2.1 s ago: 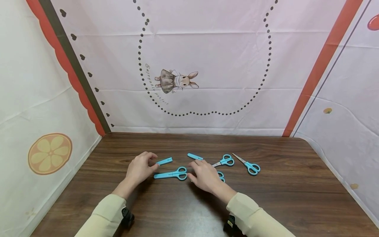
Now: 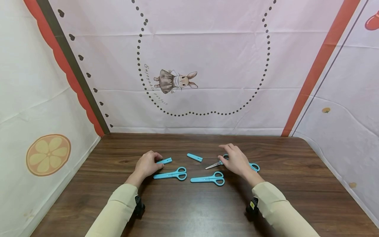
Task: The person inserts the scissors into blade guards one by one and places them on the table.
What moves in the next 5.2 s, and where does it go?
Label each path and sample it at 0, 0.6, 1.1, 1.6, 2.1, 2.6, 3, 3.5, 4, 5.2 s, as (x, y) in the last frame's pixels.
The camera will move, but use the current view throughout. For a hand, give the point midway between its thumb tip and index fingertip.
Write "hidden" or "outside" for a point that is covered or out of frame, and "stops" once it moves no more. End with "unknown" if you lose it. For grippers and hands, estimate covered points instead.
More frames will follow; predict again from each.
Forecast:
right hand: (217, 152) (221, 155) (222, 157) stops

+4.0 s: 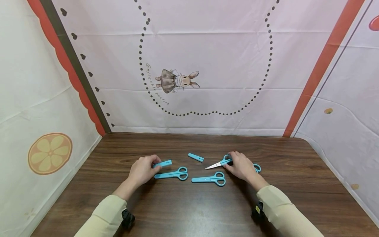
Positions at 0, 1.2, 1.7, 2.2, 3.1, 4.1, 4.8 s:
blue blade guard: (163, 163) (167, 164) (168, 164) (171, 164) (174, 164) (179, 165) (184, 166)
blue-handled scissors: (221, 163) (219, 163) (219, 164) (218, 165) (217, 162) (214, 162) (211, 163)
left hand: (158, 166) (162, 166) (163, 166) (165, 166) (170, 166) (175, 167) (179, 168)
right hand: (225, 160) (224, 160) (224, 161) (223, 163) (223, 160) (219, 160) (217, 162)

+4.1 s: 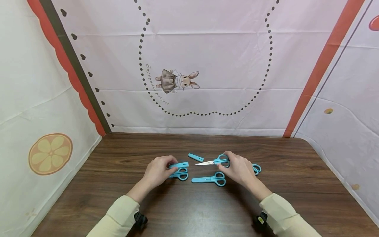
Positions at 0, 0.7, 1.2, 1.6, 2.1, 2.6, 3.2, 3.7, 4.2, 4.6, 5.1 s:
blue blade guard: (179, 165) (184, 166) (186, 167) (187, 167) (189, 167) (191, 167) stops
blue-handled scissors: (214, 162) (211, 163) (210, 164) stops
left hand: (175, 167) (179, 168) (181, 169) (183, 169) (184, 169) stops
right hand: (219, 160) (217, 162) (215, 162) (214, 163) stops

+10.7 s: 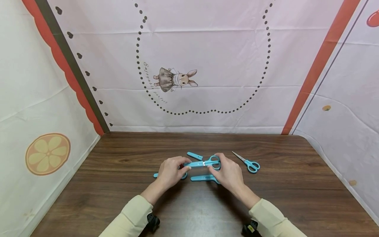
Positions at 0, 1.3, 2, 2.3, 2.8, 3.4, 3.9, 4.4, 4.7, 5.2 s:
blue blade guard: (194, 165) (197, 165) (197, 166) (196, 166) (194, 166) (192, 165) (187, 164) (180, 162) (178, 161) (175, 161)
blue-handled scissors: (205, 163) (206, 164) (205, 164) (205, 165) (203, 165) (202, 165) (197, 163) (190, 162) (188, 161) (184, 160)
left hand: (189, 167) (192, 169) (191, 168) (190, 168) (188, 168) (187, 167) (181, 166) (175, 164) (172, 163) (169, 163)
right hand: (210, 162) (210, 162) (209, 163) (209, 163) (208, 165) (207, 165) (201, 164) (196, 163) (193, 162) (190, 160)

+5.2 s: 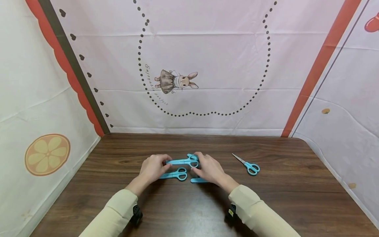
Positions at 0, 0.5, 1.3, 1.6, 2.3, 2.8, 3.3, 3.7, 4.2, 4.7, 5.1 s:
blue blade guard: (175, 162) (172, 161) (168, 161) (167, 161) stops
blue-handled scissors: (185, 161) (182, 160) (178, 159) stops
left hand: (169, 164) (166, 163) (161, 164) (160, 164) (158, 165) stops
right hand: (191, 162) (187, 159) (183, 158) stops

